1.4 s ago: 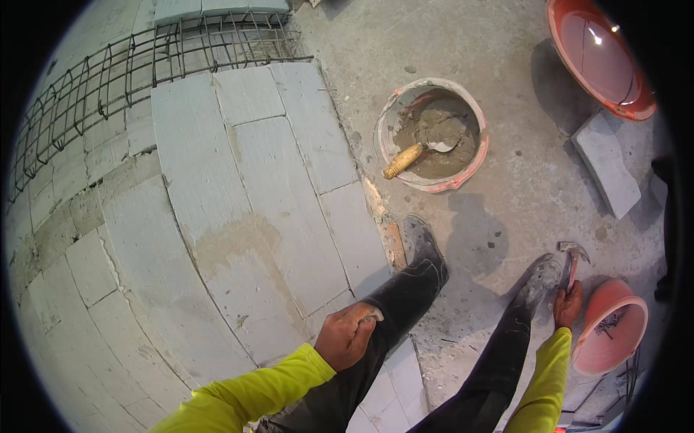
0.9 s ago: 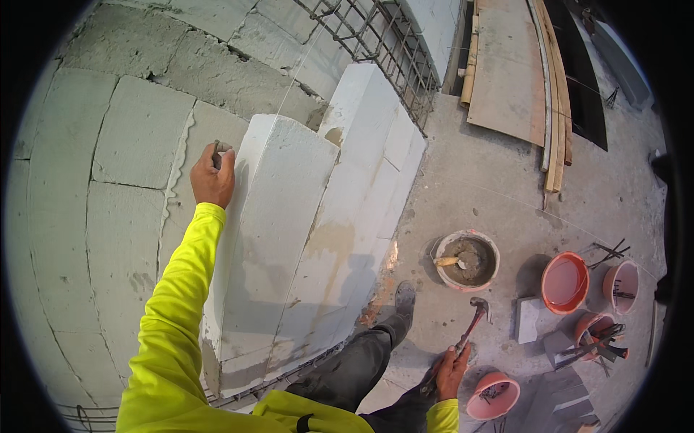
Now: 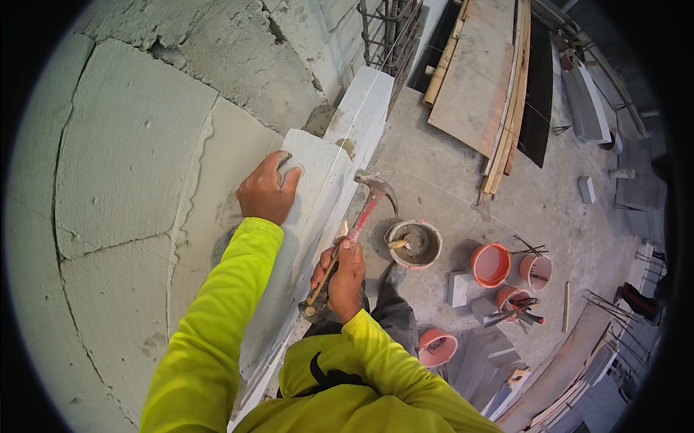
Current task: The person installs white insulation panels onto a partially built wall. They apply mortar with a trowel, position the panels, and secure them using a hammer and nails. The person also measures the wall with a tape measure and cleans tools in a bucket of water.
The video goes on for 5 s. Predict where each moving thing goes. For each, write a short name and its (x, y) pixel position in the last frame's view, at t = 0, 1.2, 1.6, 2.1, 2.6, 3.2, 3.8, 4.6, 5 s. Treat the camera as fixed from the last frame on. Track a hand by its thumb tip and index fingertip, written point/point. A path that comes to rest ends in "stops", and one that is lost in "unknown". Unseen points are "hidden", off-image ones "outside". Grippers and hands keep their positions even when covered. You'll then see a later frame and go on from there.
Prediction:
red claw hammer with black grip: (354, 233) (407, 190) (387, 138) (380, 132) (380, 136) (382, 134) (374, 147) (377, 148) (367, 153)
metal nail: (284, 160) (329, 134) (328, 141) (329, 148) (328, 149) hidden hidden (330, 136) (330, 136)
left hand: (294, 170)/(281, 154) (327, 130)/(325, 133) (331, 140)/(323, 142) (329, 146)/(321, 148) (327, 148)/(323, 151) (327, 152)/(323, 151) (322, 154)/(316, 150) (294, 146)/(296, 143) (297, 142)/(297, 140)
right hand: (345, 237)/(333, 243) (401, 206)/(405, 200) (388, 149)/(390, 138) (385, 147)/(385, 132) (385, 152)/(385, 138) (385, 151)/(387, 140) (381, 162)/(384, 151) (378, 163)/(384, 156) (370, 169)/(376, 160)

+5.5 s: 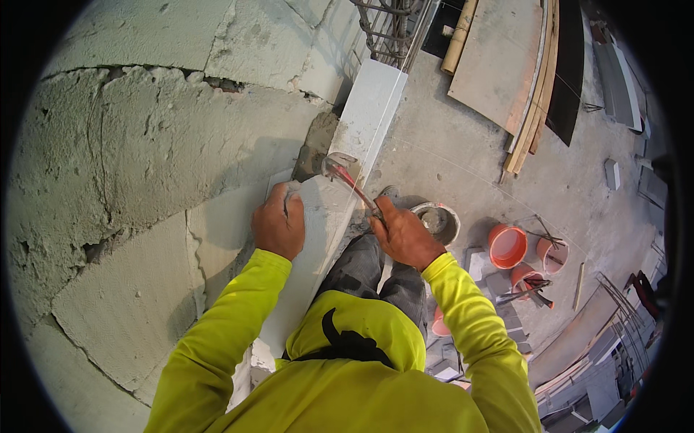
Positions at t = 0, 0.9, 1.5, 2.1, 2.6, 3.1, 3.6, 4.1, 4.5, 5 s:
red claw hammer with black grip: (367, 200) (378, 191) (376, 193) (455, 249) (475, 312) (404, 280) (356, 259) (362, 246) (352, 244) (350, 254)
left hand: (296, 195)/(293, 183) (295, 196)/(292, 184) (294, 197)/(294, 185) (292, 199)/(266, 176) (291, 296)/(261, 285) (274, 297)/(242, 279) stops
right hand: (374, 218)/(383, 206) (379, 210)/(388, 202) (371, 213)/(380, 204) (446, 252)/(448, 257) (466, 311)/(468, 314) (399, 284)/(397, 280) (356, 255)/(349, 261) (358, 237)/(350, 242) (356, 235)/(347, 244) (352, 247)/(344, 256)

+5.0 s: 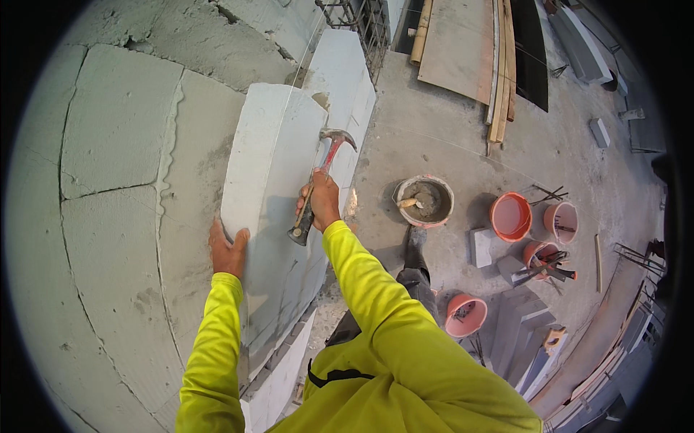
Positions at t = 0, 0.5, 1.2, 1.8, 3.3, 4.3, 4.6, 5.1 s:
red claw hammer with black grip: (322, 175) (333, 177) (293, 165) (426, 274) (438, 291) (441, 269) stops
left hand: (243, 230)/(216, 217) (256, 226)/(223, 211) (261, 221)/(228, 206) (238, 216)/(211, 203) (279, 255)/(287, 231) (328, 373)/(322, 356) (330, 369)/(321, 355) (262, 335)/(270, 321)
right hand: (323, 166)/(317, 178) (312, 181)/(317, 190) (286, 191)/(302, 177) (421, 290)/(429, 287) (433, 302)/(438, 298) (440, 304)/(450, 292) (445, 320)/(447, 314) (451, 301)/(455, 290)

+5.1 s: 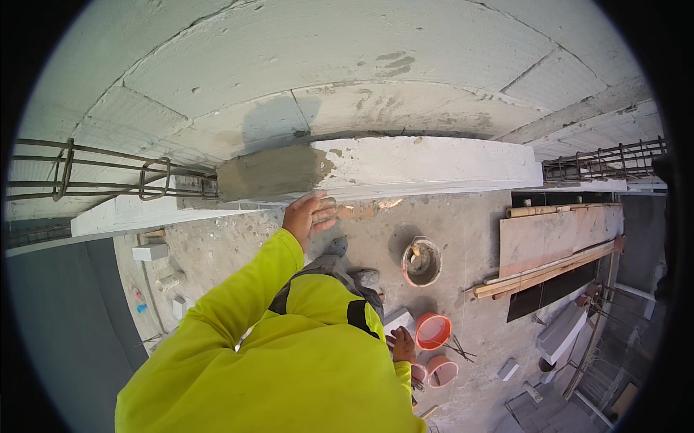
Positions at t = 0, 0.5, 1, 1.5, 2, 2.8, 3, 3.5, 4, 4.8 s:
left hand: (316, 195)/(324, 194) (254, 212)/(259, 211) (257, 171)/(261, 188) (480, 260)/(470, 230) (423, 227)/(413, 222) (448, 227)/(444, 224) (443, 232)/(440, 227) (449, 315)/(438, 316) (439, 319)/(430, 317) (427, 324)/(424, 320)
right hand: (397, 330)/(398, 326) (414, 321)/(417, 315) (433, 305)/(433, 299) (458, 327)/(457, 323) (394, 336)/(374, 332) (373, 357)/(374, 348) (417, 352)/(415, 346) (426, 326)/(425, 327) (432, 330)/(431, 323) (427, 328)/(426, 325)

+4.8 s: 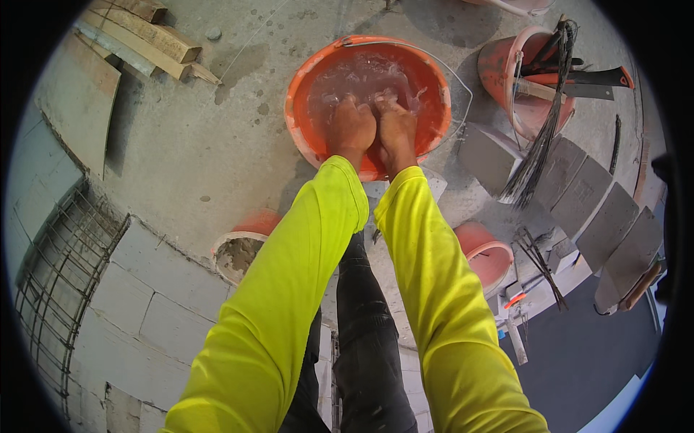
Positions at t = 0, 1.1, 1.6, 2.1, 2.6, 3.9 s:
trowel with wooden handle: (255, 265) (255, 265) (255, 265) (259, 263) (267, 276) (251, 292)
left hand: (364, 100)/(361, 105) (377, 104)/(383, 107) (334, 112)/(356, 121) (262, 275)/(253, 270) (275, 297)/(267, 295) (257, 304)/(258, 307)
right hand: (374, 100)/(369, 100) (373, 115)/(380, 99) (354, 111)/(359, 134) (286, 275)/(288, 257) (270, 282)/(277, 281) (455, 312)/(458, 301)

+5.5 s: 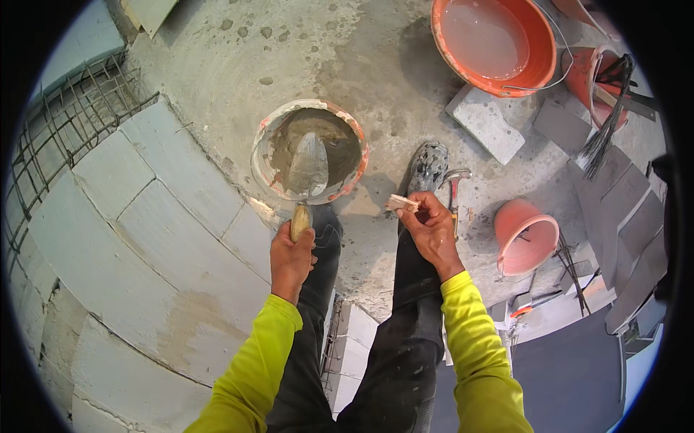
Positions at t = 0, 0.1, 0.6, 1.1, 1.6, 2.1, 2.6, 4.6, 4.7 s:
trowel with wooden handle: (305, 197) (306, 195) (280, 193) (286, 190) (295, 186) (287, 185) (294, 186) (286, 191) (286, 190)
small flat scrap of wood: (402, 204) (373, 181) (321, 151) (329, 156) (335, 150) (339, 144) (339, 123) (313, 154) (311, 157)
left hand: (311, 228)/(307, 226) (314, 230)/(309, 224) (303, 227)/(294, 212) (310, 222)/(301, 209) (318, 221)/(311, 206) (310, 221)/(305, 205) (314, 224)/(308, 204) (312, 227)/(295, 206) (313, 226)/(296, 205)
right hand: (403, 214)/(406, 205) (379, 194)/(381, 184) (325, 154)/(319, 148) (323, 166)/(327, 164) (327, 159)/(330, 157) (330, 159)/(330, 156) (320, 143)/(322, 138) (303, 163)/(314, 166) (300, 167)/(311, 170)

